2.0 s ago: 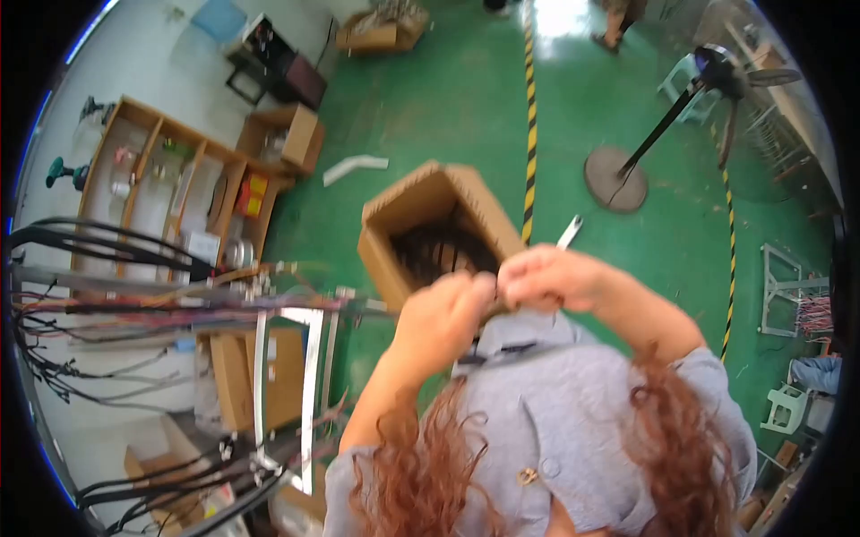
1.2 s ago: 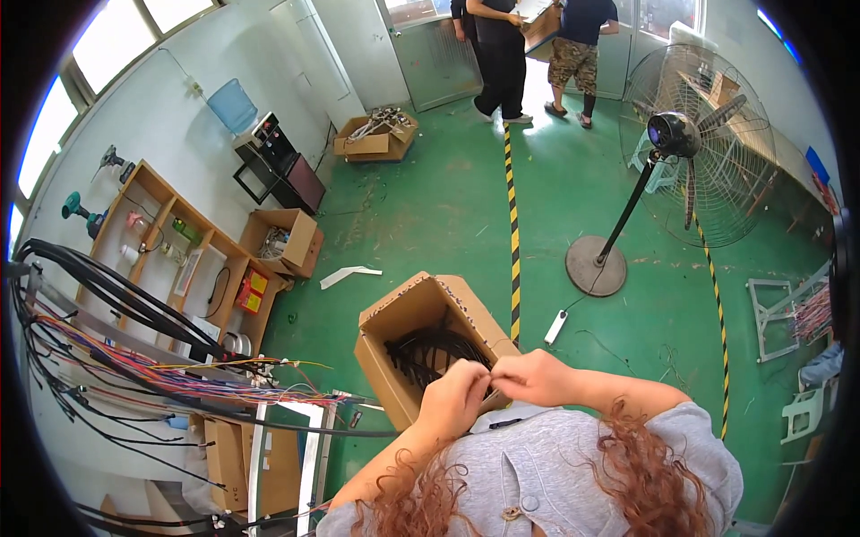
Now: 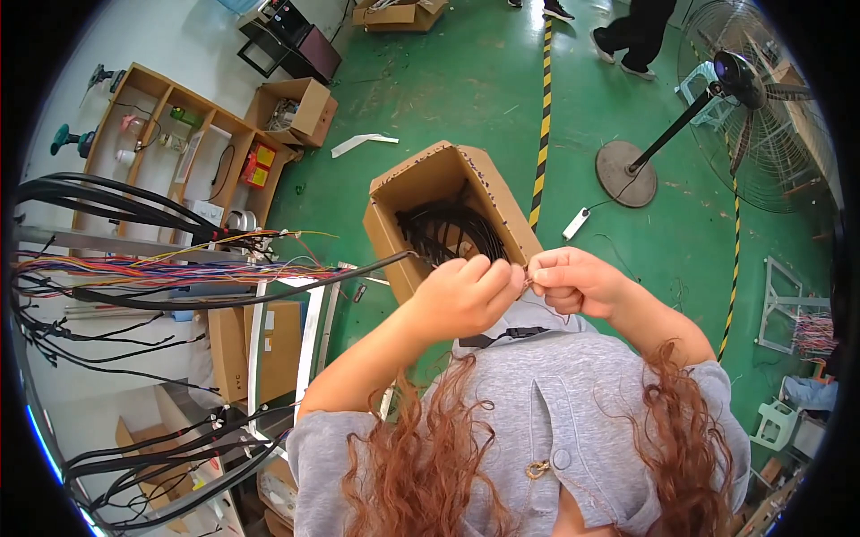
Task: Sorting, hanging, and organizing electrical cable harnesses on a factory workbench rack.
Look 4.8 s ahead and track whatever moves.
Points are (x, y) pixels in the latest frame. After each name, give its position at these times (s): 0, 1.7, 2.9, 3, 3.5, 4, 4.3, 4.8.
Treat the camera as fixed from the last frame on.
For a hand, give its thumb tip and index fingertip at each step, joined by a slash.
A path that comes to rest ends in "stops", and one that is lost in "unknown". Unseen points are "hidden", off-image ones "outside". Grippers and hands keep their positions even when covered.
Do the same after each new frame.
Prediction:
black cable sleeve: (255, 299) (288, 281) (173, 399) (170, 419) (155, 416) (160, 380) (169, 381) (170, 391)
multicolored wire harness with black branches: hidden hidden hidden hidden (64, 253) (30, 235) (91, 126) (77, 131)
left hand: (503, 293)/(514, 275) (359, 301)/(343, 312) (60, 385)/(53, 350) (54, 390)/(46, 359) (53, 378)/(59, 359) (70, 287)/(83, 300) (80, 281)/(93, 296) (82, 288)/(97, 302)
right hand: (538, 274)/(543, 289) (566, 228)/(567, 237) (465, 195)/(470, 193) (277, 150)/(284, 150) (28, 250)/(35, 223) (47, 259)/(66, 257) unknown

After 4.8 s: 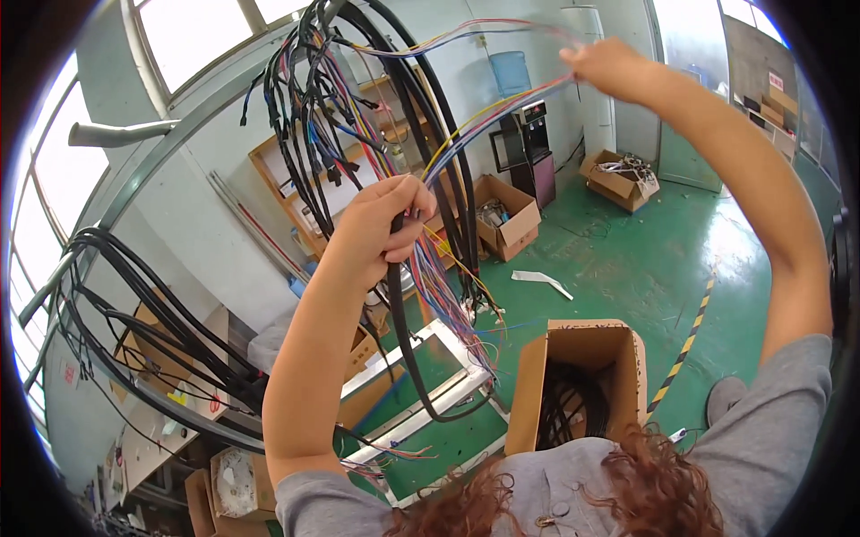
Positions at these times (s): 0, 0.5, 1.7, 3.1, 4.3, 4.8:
black cable sleeve: (407, 352) (417, 358) (388, 355) (395, 328) (398, 352) (421, 350)
multicolored wire harness with black branches: (537, 87) (463, 123) (479, 243) (501, 321) (511, 327) (515, 343)
left hand: (414, 179)/(421, 208) (439, 173)/(447, 197) (405, 187)/(404, 193) (369, 210)/(369, 170) (346, 191)/(379, 180) (351, 188)/(394, 178)
right hand: (566, 91)/(561, 76) (477, 188)/(481, 171) (451, 193)/(454, 183) (462, 158)/(463, 150) (410, 189)/(423, 175) (405, 207)/(415, 196)

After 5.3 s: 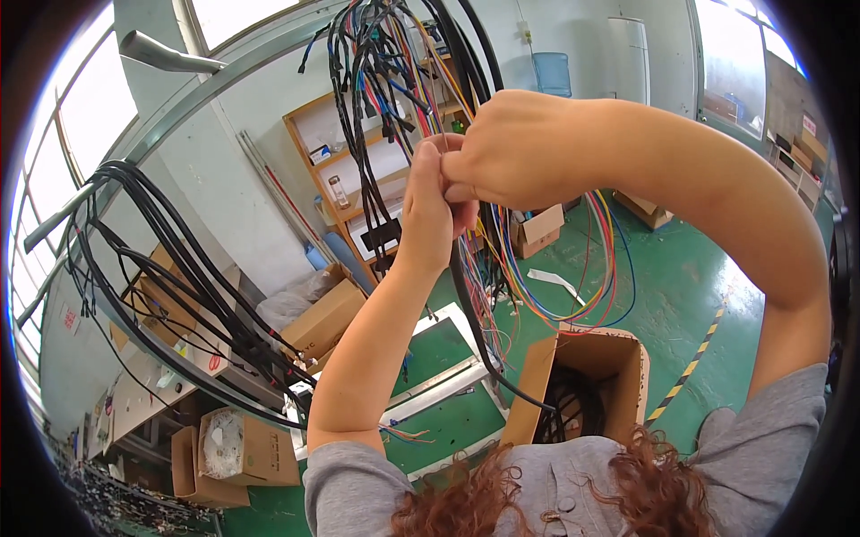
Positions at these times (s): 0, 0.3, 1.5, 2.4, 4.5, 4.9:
black cable sleeve: (472, 322) (468, 323) (460, 329) (381, 379) hidden (417, 347)
multicolored wire harness with black branches: (564, 315) (549, 308) (551, 317) (477, 186) hidden (552, 385)
left hand: (422, 141)/(469, 147) (414, 134)/(482, 167) (402, 133)/(454, 155) (427, 225)/(417, 215) unknown
right hand: (489, 182)/(480, 179) (474, 162)/(468, 155) (480, 198)/(473, 185) (520, 192)/(522, 188) unknown

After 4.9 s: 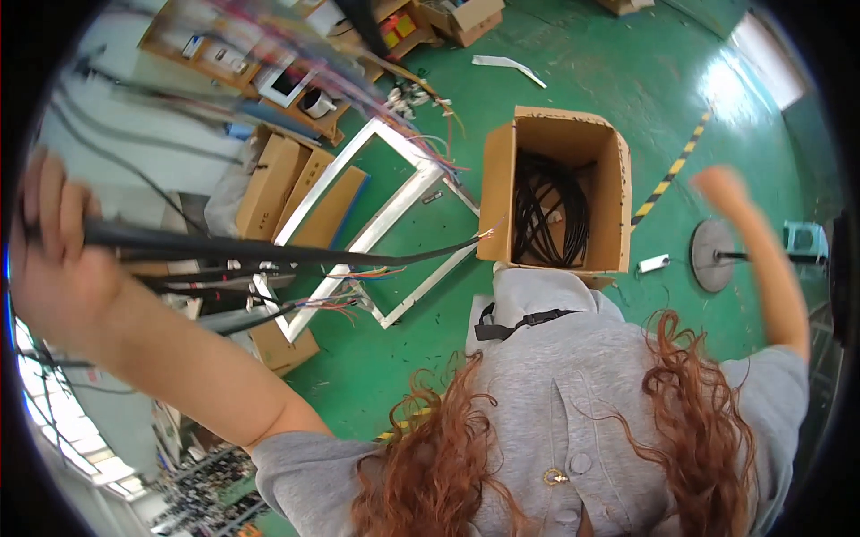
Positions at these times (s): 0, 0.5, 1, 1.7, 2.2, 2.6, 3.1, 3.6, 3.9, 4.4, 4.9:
black cable sleeve: (269, 251) (392, 250) (460, 141) (496, 159) (422, 69) (322, 109) (206, 395) (185, 399) (177, 340) stops
multicolored wire harness with black branches: (481, 238) hidden hidden outside hidden hidden hidden hidden (26, 277) hidden (118, 291)
multicolored wire harness with black branches: hidden hidden hidden hidden hidden hidden hidden hidden hidden outside (537, 26)
right hand: (698, 186)/(704, 186) (633, 190)/(624, 191) (711, 235)/(703, 235) (711, 258)/(705, 262) (682, 259)/(676, 267) (669, 238)/(664, 248) (547, 257)/(557, 265) (469, 263)/(478, 267) (415, 83)/(419, 94) outside (565, 87)/(559, 103)

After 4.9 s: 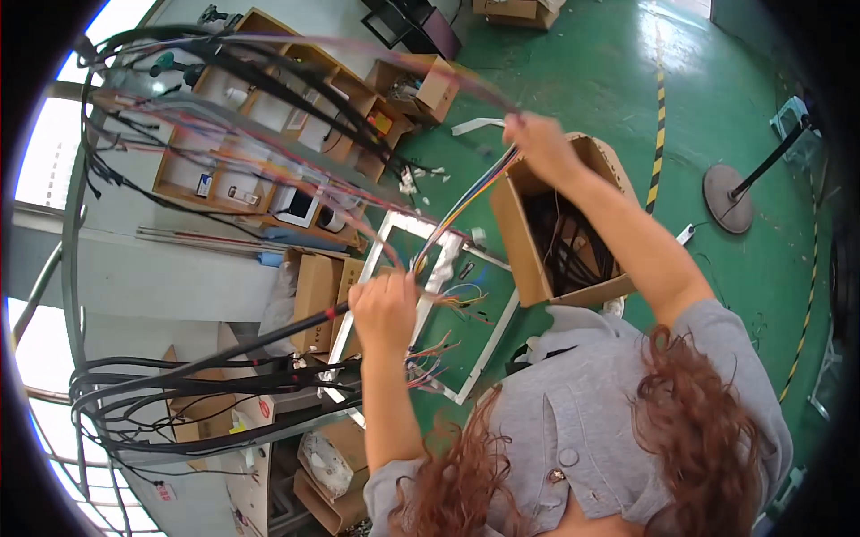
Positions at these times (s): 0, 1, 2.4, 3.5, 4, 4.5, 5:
multicolored wire harness with black branches: (202, 365) (226, 445) hidden (275, 271) stops
multicolored wire harness with black branches: (464, 83) (441, 94) (427, 191) (385, 186) (331, 202) (283, 186) (255, 161)
left hand: (408, 279)/(402, 283) (437, 445)/(427, 435) (630, 211)/(633, 225) (597, 214)/(604, 222) (542, 243)/(541, 252) (603, 235)/(607, 253) (296, 190)/(261, 200)
right hand: (507, 121)/(513, 136) (488, 116)/(495, 119) (685, 272)/(675, 280) (631, 179)/(618, 199) (663, 207)/(656, 212) (674, 175)/(660, 165) (643, 185)/(628, 191)

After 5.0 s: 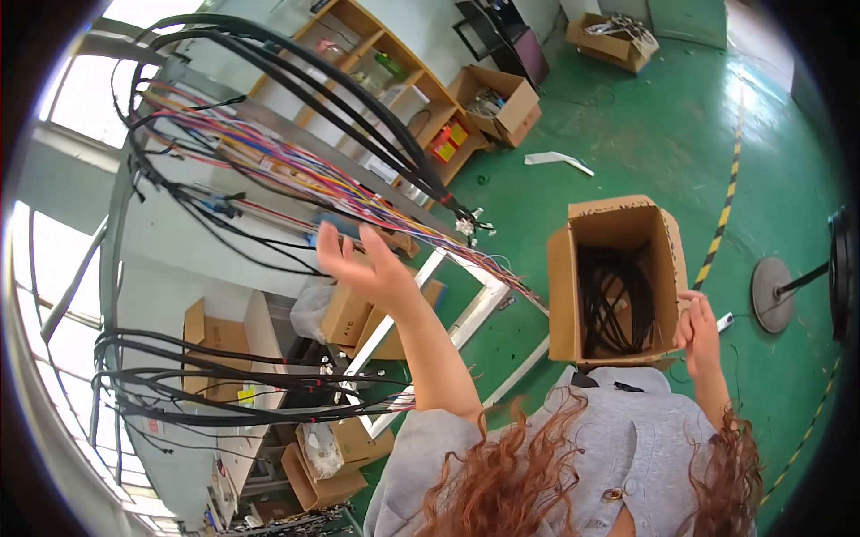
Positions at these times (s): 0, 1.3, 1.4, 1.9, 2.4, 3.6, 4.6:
multicolored wire harness with black branches: (329, 188) (562, 263) (562, 265) (526, 265) (514, 242) (496, 236) (490, 239)
left hand: (366, 230)/(329, 228) (619, 265)/(621, 294) (605, 258)/(607, 287) (541, 263)/(542, 291) (590, 324)/(587, 304) (646, 325)/(652, 346) (646, 350)/(643, 359)
right hand: (697, 297)/(681, 298) (687, 324)/(675, 310) (695, 329)/(688, 307) (734, 311)/(721, 304) (668, 305)/(657, 305) (663, 330)/(655, 326) (655, 353)/(657, 345)

